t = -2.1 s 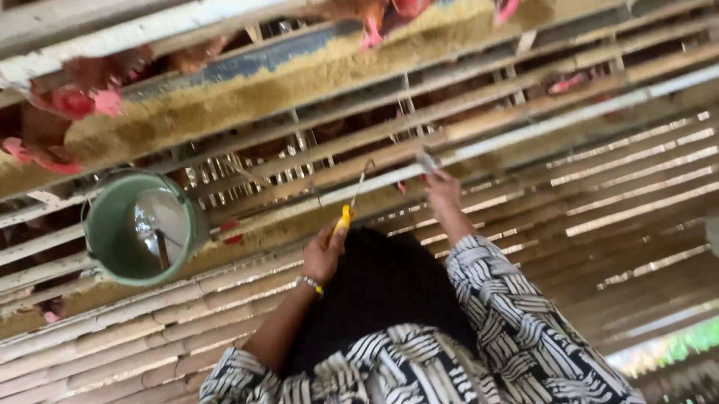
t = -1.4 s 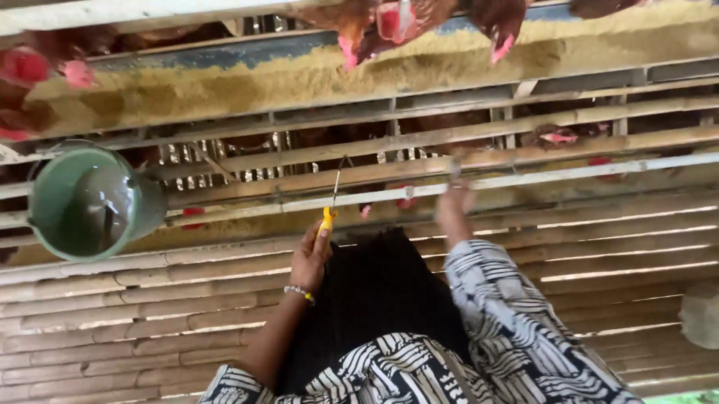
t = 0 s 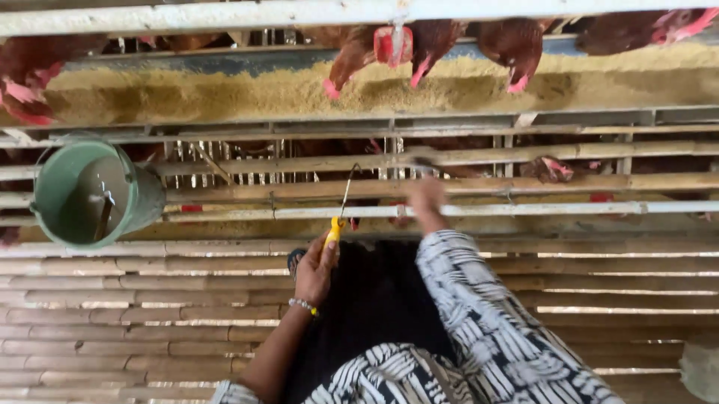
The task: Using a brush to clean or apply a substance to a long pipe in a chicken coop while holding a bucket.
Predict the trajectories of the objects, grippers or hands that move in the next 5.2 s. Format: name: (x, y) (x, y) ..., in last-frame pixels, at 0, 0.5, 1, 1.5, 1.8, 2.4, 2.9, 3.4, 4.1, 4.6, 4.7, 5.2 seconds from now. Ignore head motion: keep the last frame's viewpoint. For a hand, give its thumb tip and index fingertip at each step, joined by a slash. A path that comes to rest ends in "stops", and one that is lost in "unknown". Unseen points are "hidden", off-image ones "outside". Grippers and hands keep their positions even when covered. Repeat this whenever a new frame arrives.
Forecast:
yellow-handled metal hook tool: (338, 220) (337, 220) (326, 216) (326, 223) (340, 226) (353, 219) (364, 218) (358, 215) (366, 222) stops
paintbrush: (424, 167) (440, 162) (431, 175) (410, 182) (449, 175) (463, 174) (471, 172) (452, 162) (445, 177) (406, 180) (405, 180) (417, 184)
left hand: (336, 247)/(333, 235) (332, 245)/(330, 234) (323, 241)/(321, 232) (322, 247)/(322, 237) (335, 249)/(332, 238) (348, 242)/(346, 231) (358, 236)/(355, 227) stops
right hand: (416, 191)/(417, 196) (428, 185)/(429, 189) (410, 207)/(410, 211) (407, 211)/(414, 212) (410, 212)/(413, 216) (445, 201)/(446, 205) (463, 193)/(463, 197) (448, 183)/(448, 183) (432, 193)/(432, 190) (409, 201)/(408, 205) (405, 204)/(404, 209) (412, 201)/(412, 211)

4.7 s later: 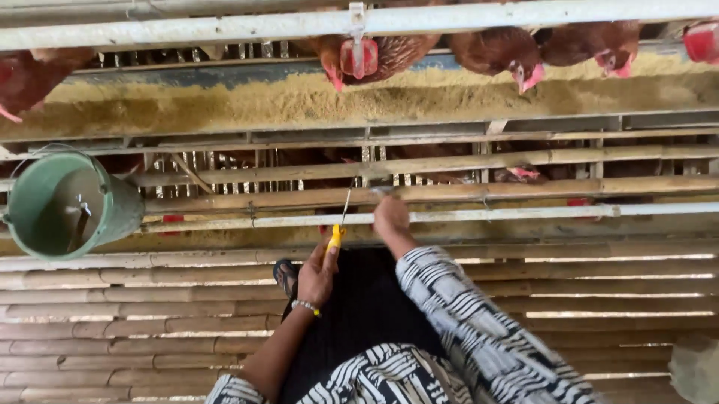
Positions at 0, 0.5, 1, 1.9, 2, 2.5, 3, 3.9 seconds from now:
yellow-handled metal hook tool: (338, 227) (337, 226) (316, 229) (325, 230) (335, 231) (355, 237) (380, 240) (418, 230)
paintbrush: (381, 187) (391, 191) (419, 180) (407, 200) (449, 205) (469, 215) (415, 206) (463, 172)
left hand: (336, 249)/(333, 240) (335, 245)/(331, 236) (316, 251)/(313, 242) (324, 254)/(322, 244) (331, 253)/(329, 242) (346, 261)/(345, 248) (373, 263)/(369, 253) (423, 255)/(415, 251)
right hand: (382, 211)/(381, 216) (387, 208)/(387, 218) (410, 201)/(414, 205) (412, 227)/(412, 229) (445, 225)/(447, 224) (471, 224)/(468, 227) (420, 216)/(422, 213) (464, 184)/(468, 182)

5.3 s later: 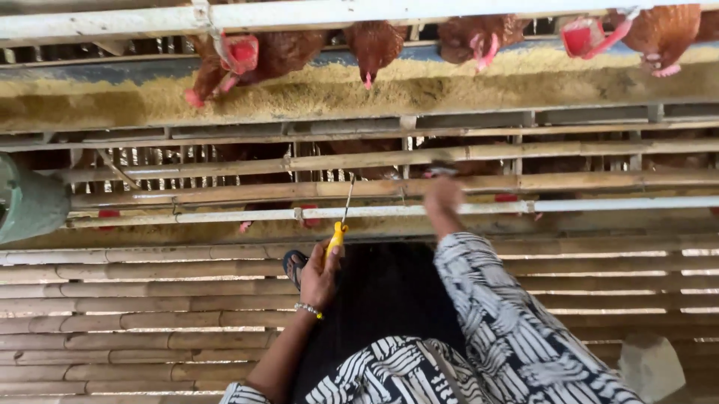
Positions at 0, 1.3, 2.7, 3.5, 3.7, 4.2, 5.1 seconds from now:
yellow-handled metal hook tool: (340, 224) (353, 230) (366, 235) (448, 233) (461, 230) (450, 232) (458, 214)
paintbrush: (440, 172) (417, 203) (403, 196) (537, 206) (494, 208) (486, 193) (518, 164)
left hand: (338, 248)/(336, 240) (350, 253)/(347, 246) (359, 258)/(358, 250) (446, 255)/(437, 246) (458, 253)/(449, 246) (449, 253)/(440, 246) (458, 238)/(448, 232)
right hand: (430, 188)/(433, 189) (427, 222)/(428, 225) (425, 219)/(427, 216) (534, 226)/(533, 235) (495, 233)/(493, 238) (499, 203)/(492, 213) (530, 196)/(533, 196)

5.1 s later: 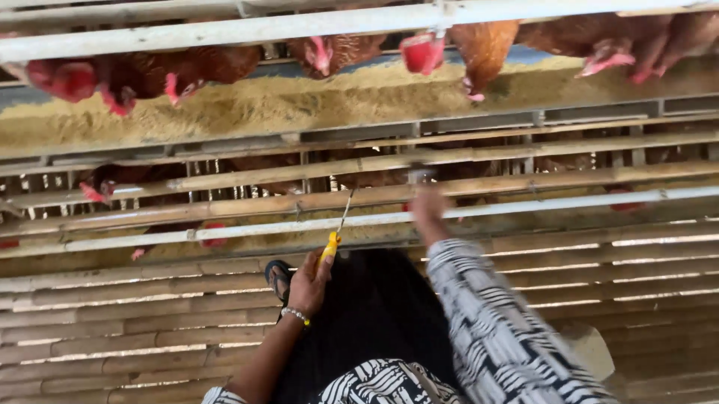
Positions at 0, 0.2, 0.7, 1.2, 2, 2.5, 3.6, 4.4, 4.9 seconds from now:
yellow-handled metal hook tool: (335, 235) (358, 220) (358, 203) (324, 211) (234, 215) (179, 228) (312, 215) (327, 221) (333, 205)
paintbrush: (419, 176) (421, 172) (471, 159) (445, 156) (324, 166) (307, 168) (451, 138) (447, 160) (461, 151)
left hand: (331, 260)/(329, 252) (353, 241)/(350, 233) (356, 227)/(349, 223) (322, 232)/(318, 229) (228, 241)/(235, 233) (168, 251)/(181, 241) (297, 241)/(309, 232) (319, 246)/(329, 242) (326, 228)/(331, 220)
right hand: (432, 207)/(434, 207) (417, 190)/(419, 196) (458, 174)/(461, 171) (434, 169)/(437, 168) (322, 182)/(318, 182) (284, 193)/(295, 183) (427, 165)/(440, 151) (426, 178)/(437, 169) (441, 174)/(449, 165)

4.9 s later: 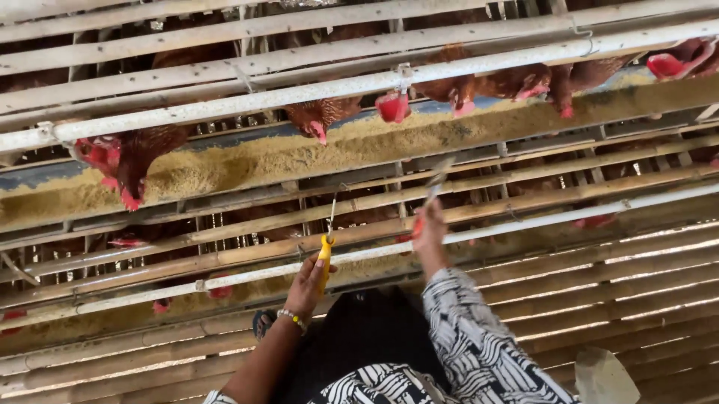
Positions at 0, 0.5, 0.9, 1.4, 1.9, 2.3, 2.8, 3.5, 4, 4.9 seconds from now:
yellow-handled metal hook tool: (327, 238) (325, 237) (323, 237) (318, 242) (306, 244) (306, 247) (303, 253) (290, 250) stops
paintbrush: (436, 182) (453, 160) (423, 172) (435, 170) (399, 178) (416, 171) (368, 188) (379, 179) (361, 177) (372, 179)
left hand: (322, 259)/(326, 253) (321, 260)/(326, 256) (319, 257)/(322, 253) (315, 261)/(318, 256) (306, 266)/(310, 260) (305, 268)/(308, 261) (301, 272)/(305, 266) (289, 270)/(291, 265) (287, 269)/(289, 264) (288, 274)/(292, 269)
right hand: (421, 203)/(427, 195) (446, 198)/(453, 188) (416, 211)/(427, 206) (432, 209)/(435, 200) (409, 213)/(416, 210) (416, 176)/(404, 187) (372, 199)/(372, 200) (381, 203)/(384, 199) (382, 210)/(379, 193) (355, 202)/(370, 187)

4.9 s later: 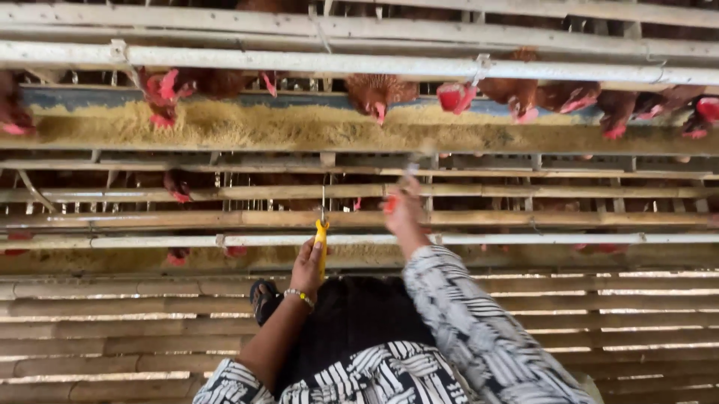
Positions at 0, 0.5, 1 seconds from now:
yellow-handled metal hook tool: (322, 223) (284, 227) (195, 233)
paintbrush: (415, 166) (390, 175) (329, 170)
left hand: (319, 243)/(321, 240) (283, 248)/(285, 245) (190, 254)/(201, 250)
right hand: (393, 186)/(410, 174) (373, 196)/(385, 185) (326, 196)/(324, 176)

